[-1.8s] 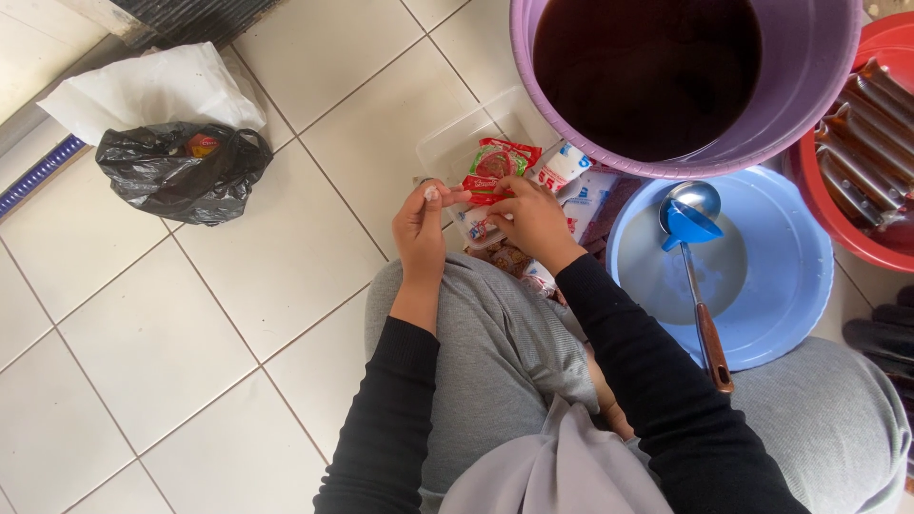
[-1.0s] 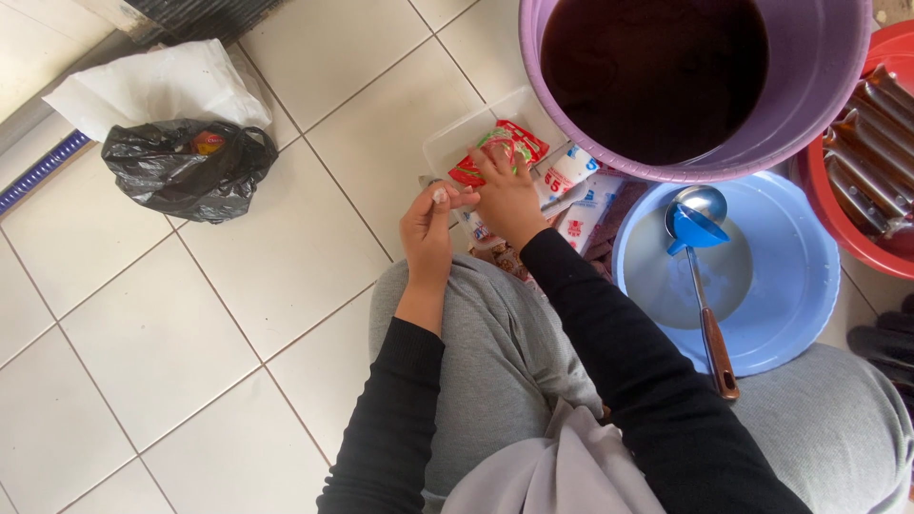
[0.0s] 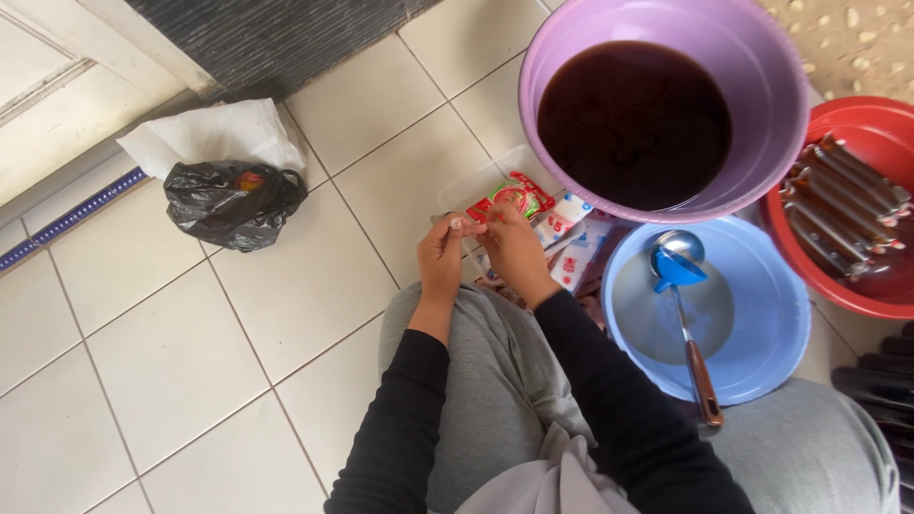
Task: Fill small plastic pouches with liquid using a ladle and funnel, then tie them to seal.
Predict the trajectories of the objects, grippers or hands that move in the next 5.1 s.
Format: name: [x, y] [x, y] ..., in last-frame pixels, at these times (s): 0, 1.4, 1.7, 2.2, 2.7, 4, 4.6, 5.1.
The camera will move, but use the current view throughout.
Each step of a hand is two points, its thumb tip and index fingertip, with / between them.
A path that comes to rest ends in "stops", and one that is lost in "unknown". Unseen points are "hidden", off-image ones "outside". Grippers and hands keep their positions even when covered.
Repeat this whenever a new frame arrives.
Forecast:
clear plastic tube pouch: [454, 224] [719, 492] outside outside outside [682, 310] [680, 376] [758, 343]
left hand: [455, 220]/[472, 224] [737, 457]/[735, 467] outside outside outside [718, 307]/[703, 327] [717, 291]/[712, 320] [720, 286]/[713, 312]
right hand: [476, 236]/[482, 238] outside/[747, 512] outside outside [761, 351]/[858, 317] [647, 330]/[646, 346] [693, 292]/[672, 293] [637, 297]/[640, 297]

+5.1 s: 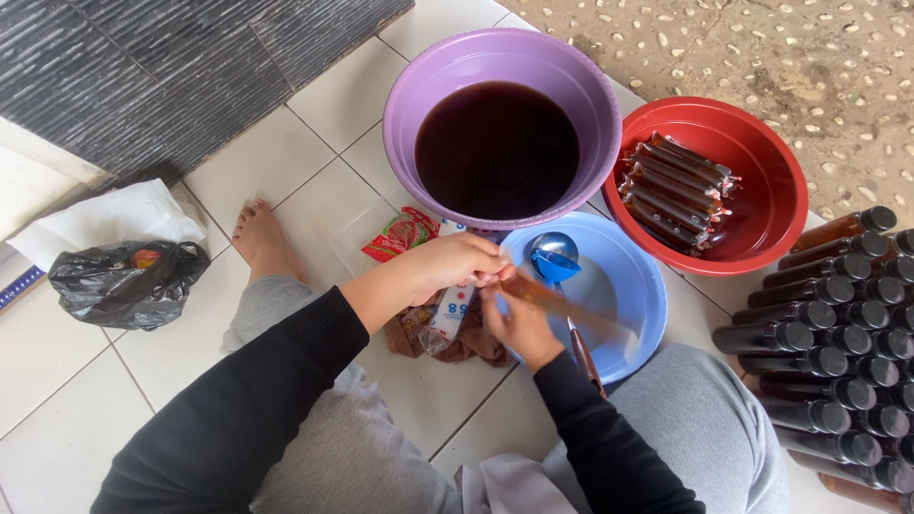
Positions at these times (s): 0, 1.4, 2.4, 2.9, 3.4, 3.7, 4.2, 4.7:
clear plastic tube pouch: [564, 307] [517, 283] [554, 284] [563, 289] [597, 284] [615, 259] [677, 192] [663, 206]
left hand: [505, 264]/[506, 286] [515, 241]/[523, 252] [539, 290]/[544, 287] [556, 288]/[558, 279] [587, 284]/[586, 276] [585, 263]/[593, 251] [453, 216]/[460, 208] [398, 262]/[408, 265]
right hand: [482, 291]/[486, 291] [568, 264]/[554, 269] [557, 296]/[556, 290] [563, 282]/[564, 284] [577, 299]/[626, 265] [652, 247]/[683, 225] [715, 209]/[712, 212] [637, 213]/[650, 202]

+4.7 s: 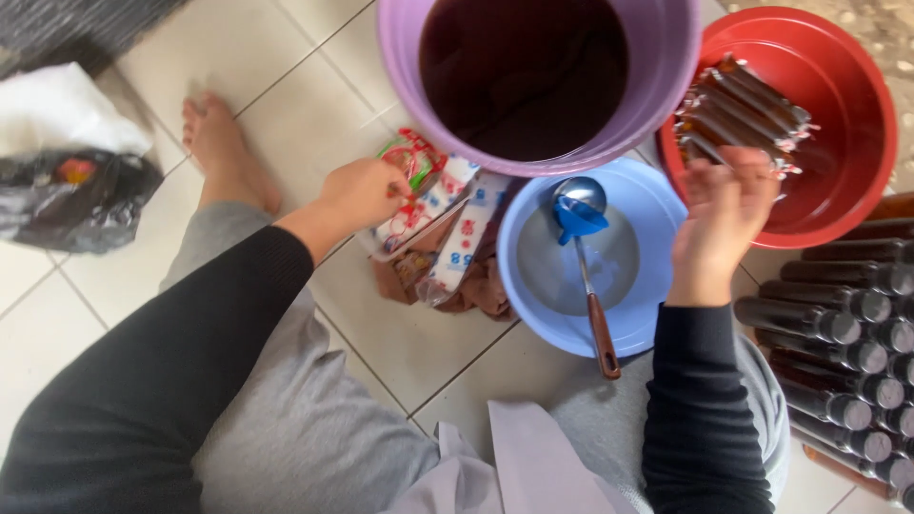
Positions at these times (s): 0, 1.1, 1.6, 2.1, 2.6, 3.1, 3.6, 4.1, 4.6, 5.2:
clear plastic tube pouch: hidden hidden [456, 204] [486, 248] [474, 241] [465, 228] [505, 212] [513, 236] [513, 240] [494, 242]
blue plastic funnel: [578, 217] [578, 217] [578, 217] [578, 217] [578, 217] [578, 217] [577, 216] [626, 219] [577, 220] [541, 201]
white printed pack of pouches: [464, 243] [464, 230] [463, 231] [470, 245] [480, 264] stops
left hand: [397, 196]/[409, 200] [467, 209]/[472, 207] [446, 209]/[448, 213] [511, 196]/[500, 290] [505, 168]/[534, 192] [491, 156]/[522, 160] [526, 222]/[538, 219] [539, 272]/[548, 253] [550, 267]/[533, 266] [527, 225]/[530, 232]
right hand: [712, 170]/[736, 159] [444, 282]/[440, 279] [432, 288]/[432, 284] [497, 256]/[495, 259] [449, 310]/[451, 313] [445, 317]/[442, 316] [572, 231]/[590, 214] [678, 253]/[671, 246] [604, 261]/[597, 257] [609, 299]/[602, 289]

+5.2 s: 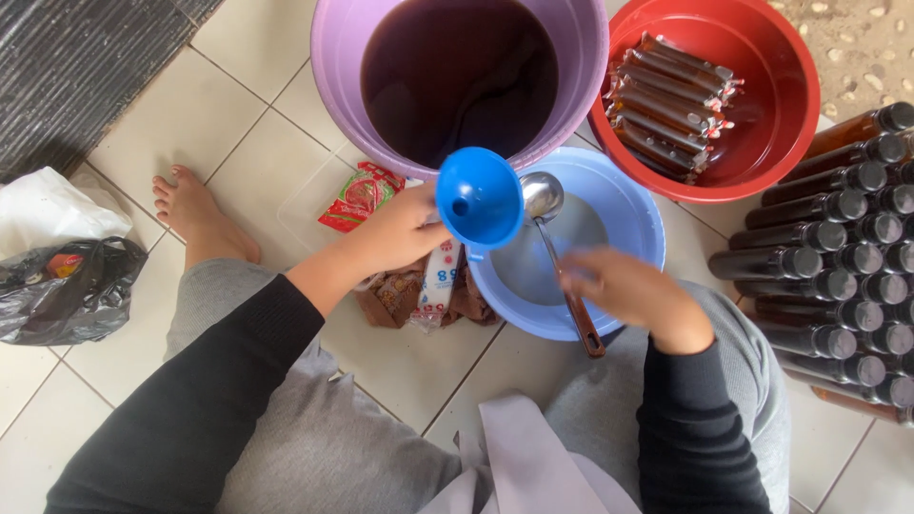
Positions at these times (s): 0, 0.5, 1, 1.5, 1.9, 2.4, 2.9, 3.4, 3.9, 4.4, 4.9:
blue plastic funnel: [478, 197] [396, 139] [399, 132] [392, 170] [413, 185] [437, 203] [437, 189] [430, 168] [421, 142] [420, 145] [438, 172]
metal ladle with brown handle: [558, 266] [530, 263] [659, 262] [553, 141] [525, 115] [526, 123] [536, 132] [525, 187] [555, 164] [557, 108] [535, 128]
left hand: [468, 221]/[474, 227] [413, 188]/[415, 199] [404, 182]/[405, 192] [412, 180]/[396, 172] [420, 195]/[377, 210] [437, 216]/[403, 226] [439, 207]/[420, 217] [443, 199]/[436, 193] [437, 178]/[435, 169] [437, 169]/[438, 170] [442, 196]/[443, 192]
right hand: [565, 275]/[561, 267] [552, 316]/[511, 308] [671, 271]/[675, 230] [563, 194]/[557, 186] [531, 157]/[525, 153] [538, 153]/[535, 146] [556, 162]/[555, 157] [580, 251]/[565, 254] [630, 265]/[622, 280] [563, 158]/[563, 164] [555, 147]/[563, 148]

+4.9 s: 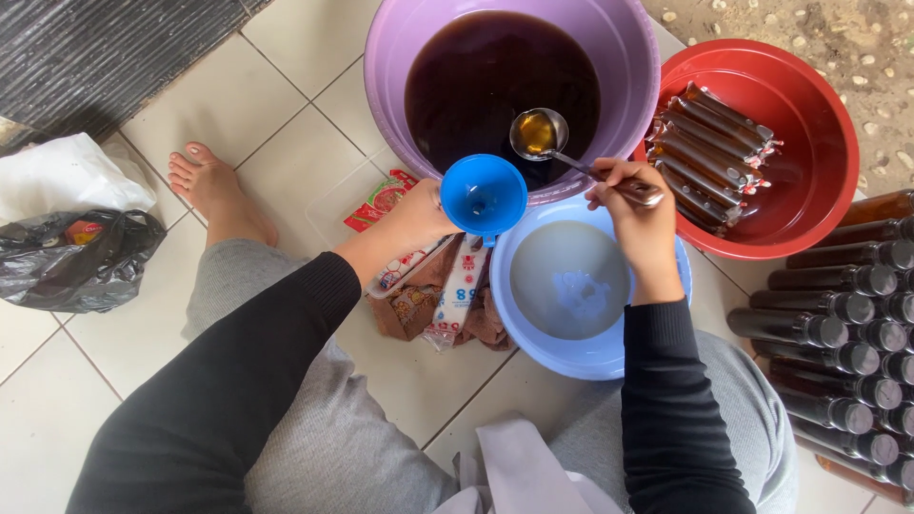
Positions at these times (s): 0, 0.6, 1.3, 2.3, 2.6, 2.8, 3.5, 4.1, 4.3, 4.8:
blue plastic funnel: [483, 196] [492, 182] [494, 177] [480, 167] [481, 169] [488, 173] [479, 175] [477, 169] [471, 166] [469, 167]
metal ladle with brown handle: [583, 166] [666, 232] [659, 245] [588, 174] [636, 168] [674, 191] [638, 240] [662, 189] [615, 167] [584, 175]
left hand: [483, 219]/[483, 215] [495, 223]/[498, 207] [498, 215]/[504, 202] [486, 200]/[491, 188] [489, 201]/[493, 190] [492, 212]/[496, 198] [487, 212]/[490, 205] [489, 208]/[490, 195] [481, 189]/[481, 183] [480, 186]/[479, 183]
right hand: [600, 187]/[609, 188] [689, 268]/[708, 267] [688, 329]/[681, 341] [591, 198]/[596, 202] [652, 192]/[670, 203] [696, 230]/[724, 240] [669, 324]/[678, 350] [685, 271]/[712, 293] [601, 215]/[605, 227] [591, 202]/[598, 211]

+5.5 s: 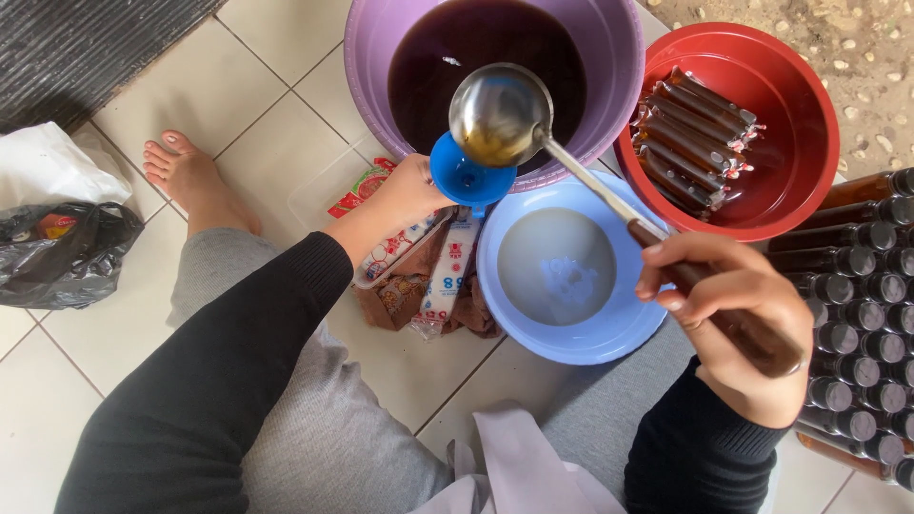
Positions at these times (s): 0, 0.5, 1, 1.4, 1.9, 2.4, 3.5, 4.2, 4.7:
clear plastic tube pouch: hidden hidden hidden [471, 249] [476, 238] [500, 258] [491, 267] [513, 270] [475, 229]
blue plastic funnel: [471, 171] [460, 155] [467, 162] [522, 229] [560, 250] [541, 292] stops
metal ladle with brown handle: [623, 210] [689, 252] [607, 352] outside stops
left hand: [479, 200]/[465, 204] [468, 192]/[466, 179] [472, 209]/[463, 207] [496, 273]/[492, 256] [502, 254]/[508, 239] [504, 276]/[517, 269] [510, 235]/[522, 230] [531, 231]/[542, 227] [494, 144]/[496, 147]
right hand: [673, 301]/[684, 320] [747, 310]/[778, 317] [622, 372]/[608, 344] [522, 314]/[541, 257] [570, 284]/[572, 267] [495, 274]/[470, 245] [511, 225]/[499, 217] [512, 329]/[466, 268] [482, 228]/[454, 224]

